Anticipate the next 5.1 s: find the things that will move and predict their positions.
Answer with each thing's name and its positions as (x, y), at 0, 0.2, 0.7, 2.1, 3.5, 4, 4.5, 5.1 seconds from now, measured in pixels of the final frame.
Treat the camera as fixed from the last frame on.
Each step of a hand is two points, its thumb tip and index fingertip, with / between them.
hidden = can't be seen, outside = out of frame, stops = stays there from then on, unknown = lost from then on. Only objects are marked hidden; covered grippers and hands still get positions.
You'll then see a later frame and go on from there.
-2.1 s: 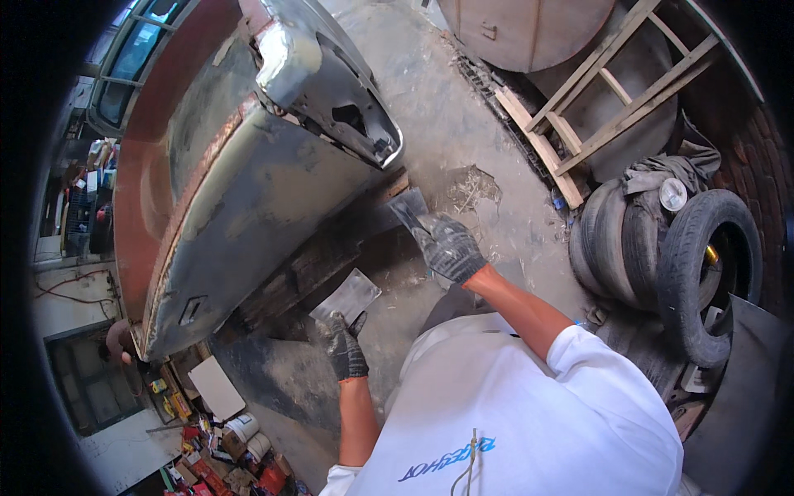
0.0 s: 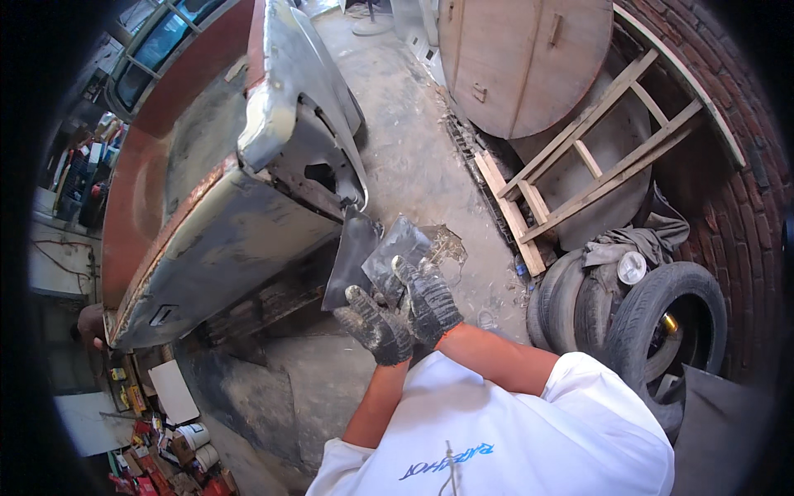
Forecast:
small rectangular steel scraper: (396, 253) (434, 249) (441, 254) (404, 317) (427, 300) (438, 284) (437, 274) (419, 279)
wider dark flexible steel scraper: (351, 262) (393, 266) (409, 291) (375, 336) (405, 347) (415, 346) (426, 355) (415, 334)
left hand: (349, 288)/(338, 276) (397, 297)/(383, 288) (422, 311)/(385, 286) (400, 356)/(388, 330) (399, 359)/(398, 336) (399, 356)/(410, 340) (415, 358)/(406, 339) (425, 345)/(408, 312)
right hand: (397, 291)/(392, 262) (436, 276)/(430, 252) (453, 280)/(439, 254) (431, 320)/(423, 293) (437, 320)/(425, 286) (435, 317)/(429, 289) (442, 280)/(434, 264) (426, 285)/(432, 261)

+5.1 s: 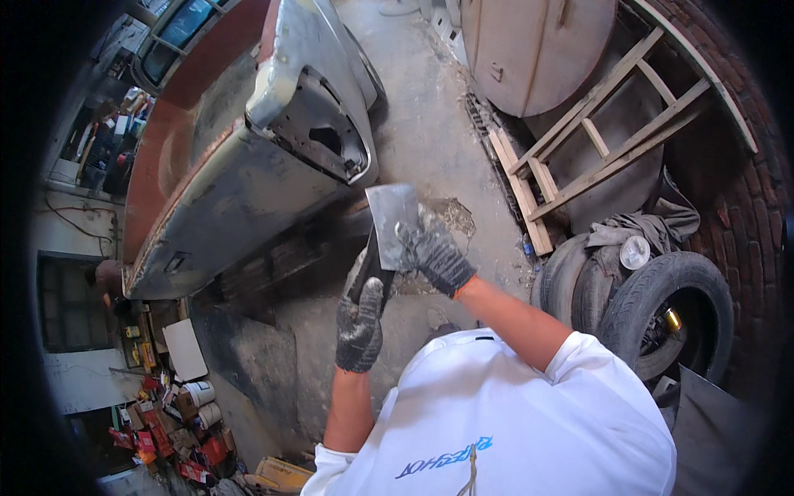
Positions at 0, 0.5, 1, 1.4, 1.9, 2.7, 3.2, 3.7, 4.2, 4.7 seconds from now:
small rectangular steel scraper: (395, 227) (411, 209) (390, 254) (394, 268) (405, 218) (404, 224) (381, 220) (379, 233) (397, 225) (375, 244)
wider dark flexible steel scraper: (375, 270) (392, 268) (382, 288) (359, 283) (367, 272) (376, 270) (385, 281) (396, 296) (362, 263) (368, 281)
left hand: (380, 280)/(373, 251) (391, 283)/(390, 252) (346, 288)/(396, 259) (332, 274)/(356, 255) (341, 286)/(357, 258) (359, 286)/(362, 265) (383, 283)/(377, 252) (386, 292)/(387, 270) (386, 282)/(377, 266) (385, 292)/(387, 263)
right hand: (401, 234)/(408, 212) (407, 236)/(409, 203) (406, 265)/(402, 238) (405, 266)/(406, 244) (403, 241)/(401, 211) (405, 234)/(418, 207) (388, 241)/(399, 208) (388, 245)/(395, 208) (399, 233)/(404, 216) (383, 260)/(390, 225)

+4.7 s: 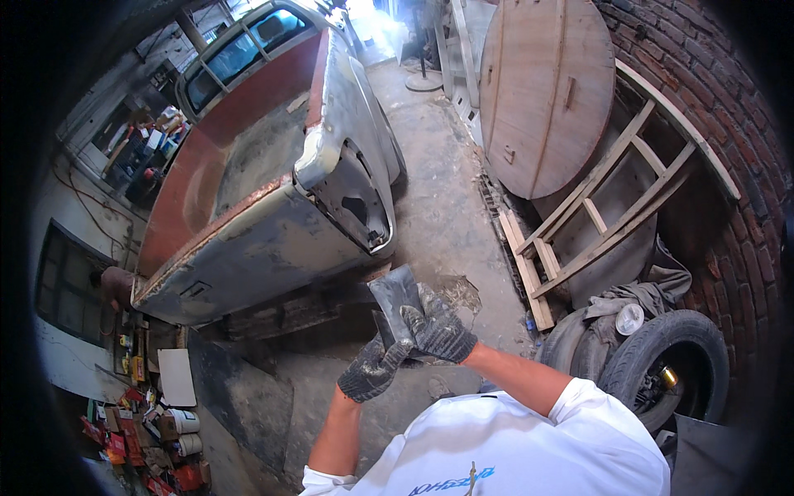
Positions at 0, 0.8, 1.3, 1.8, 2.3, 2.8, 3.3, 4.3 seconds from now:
small rectangular steel scraper: (398, 305) (385, 317) (438, 256) (432, 287) (420, 300) (422, 299) (413, 322) (449, 353)
wider dark flexible steel scraper: (391, 335) (414, 363) (385, 333) (384, 310) (372, 316) (383, 322) (381, 319) (390, 316)
left hand: (406, 345)/(408, 322) (401, 355)/(414, 345) (383, 337)/(384, 324) (391, 314)/(382, 298) (386, 322)/(376, 308) (395, 325)/(383, 308) (394, 324)/(386, 311) (399, 325)/(391, 307)
right hand: (404, 320)/(412, 290) (393, 335)/(400, 306) (433, 272)/(439, 256) (418, 315)/(408, 293) (403, 321)/(395, 299) (410, 319)/(401, 300) (408, 329)/(394, 303) (423, 342)/(417, 335)

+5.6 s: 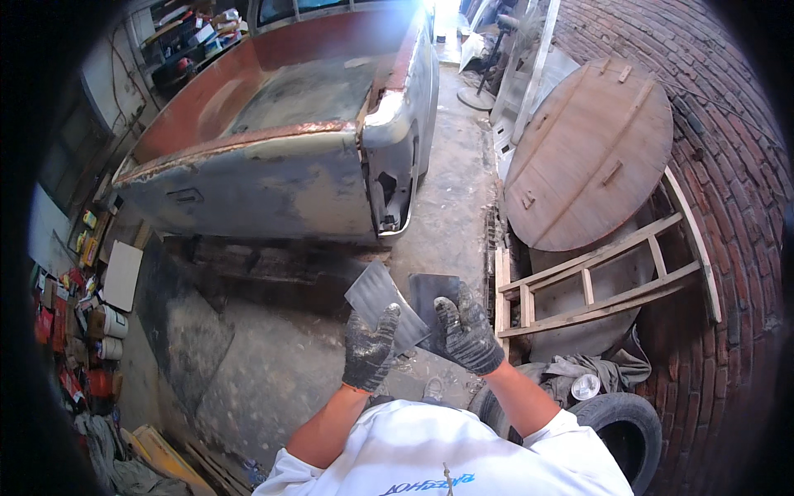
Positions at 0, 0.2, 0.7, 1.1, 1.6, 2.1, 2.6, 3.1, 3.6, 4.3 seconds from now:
small rectangular steel scraper: (435, 305) (431, 324) (447, 287) (413, 356) (422, 301) (485, 275) (518, 321) (481, 308) (434, 306) (429, 306)
wider dark flexible steel scraper: (386, 308) (374, 295) (434, 341) (379, 307) (361, 295) (424, 378) (455, 323) (446, 324) (417, 338) (402, 315)
left hand: (393, 309)/(382, 292) (391, 305)/(375, 291) (429, 338)/(434, 327) (382, 313)/(386, 305) (375, 307)/(367, 292) (426, 370)/(423, 363) (462, 332)/(479, 335) (437, 323)/(459, 318) (416, 325)/(428, 312) (391, 317)/(399, 301)
right hand: (430, 317)/(427, 299) (433, 317)/(433, 296) (443, 271)/(433, 273) (419, 335)/(408, 308) (427, 303)/(437, 290) (491, 278)/(503, 264) (522, 323)/(528, 311) (477, 309)/(486, 301) (443, 314)/(448, 293) (433, 307)/(435, 291)

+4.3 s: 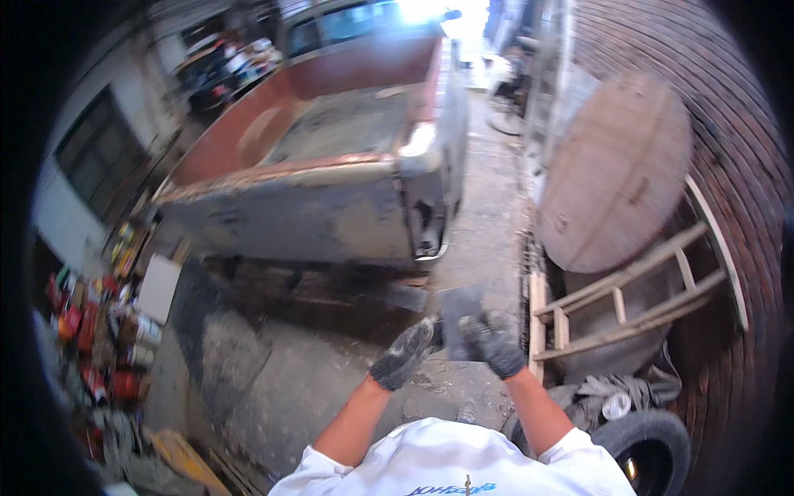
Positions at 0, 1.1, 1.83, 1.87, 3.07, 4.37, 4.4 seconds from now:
small rectangular steel scraper: (462, 324) (458, 301) (446, 332) (466, 322) (521, 377) (495, 322) (498, 322)
wider dark flexible steel scraper: (437, 332) (410, 333) (434, 360) (442, 357) hidden (347, 394) (333, 398)
long steel blade: (395, 295) (395, 295) (395, 295) (395, 295) (395, 295) (414, 339) (419, 342)
left hand: (426, 334)/(434, 320) (378, 331)/(398, 315) (421, 360)/(424, 338) (421, 365)/(424, 345) (392, 340)/(398, 346) (358, 363)/(364, 365) (354, 368)/(360, 370)
right hand: (465, 325)/(468, 310) (443, 324)/(451, 300) (464, 325)/(472, 304) (474, 321)/(482, 301) (519, 379)/(527, 372) (494, 323)/(498, 319) (499, 321)/(499, 319)

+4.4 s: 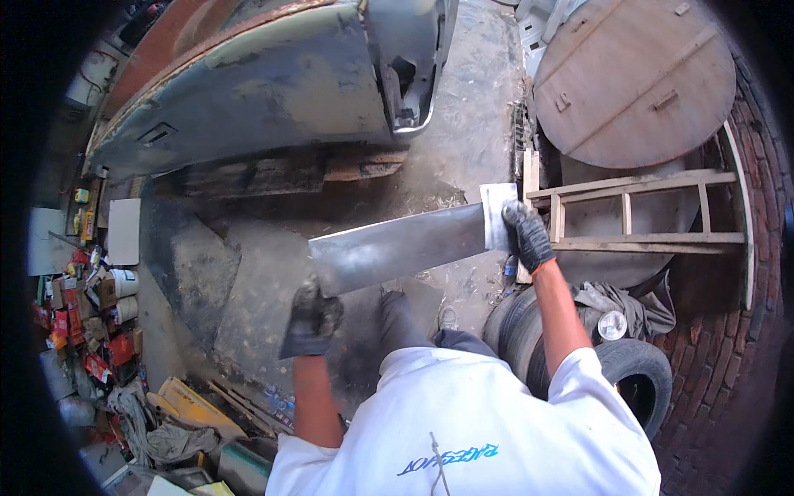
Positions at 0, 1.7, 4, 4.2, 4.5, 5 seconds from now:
small rectangular steel scraper: (500, 217) (308, 337) (339, 356) (364, 345) (415, 295) (366, 342)
wider dark flexible steel scraper: (305, 331) (349, 436) (343, 459) (339, 459) (309, 465) (290, 449)
long steel blade: (403, 247) (388, 302) (378, 352) (360, 357) (356, 329) (335, 310)
left hand: (324, 287)/(331, 288) (339, 380)/(336, 363) (331, 414)/(334, 387) (318, 421)/(335, 392) (303, 423)/(281, 390) (262, 391)/(261, 360)
right hand: (502, 217)/(501, 212) (340, 346)/(334, 326) (370, 369)/(355, 347) (377, 357)/(368, 325) (415, 309)/(404, 285) (380, 350)/(382, 323)

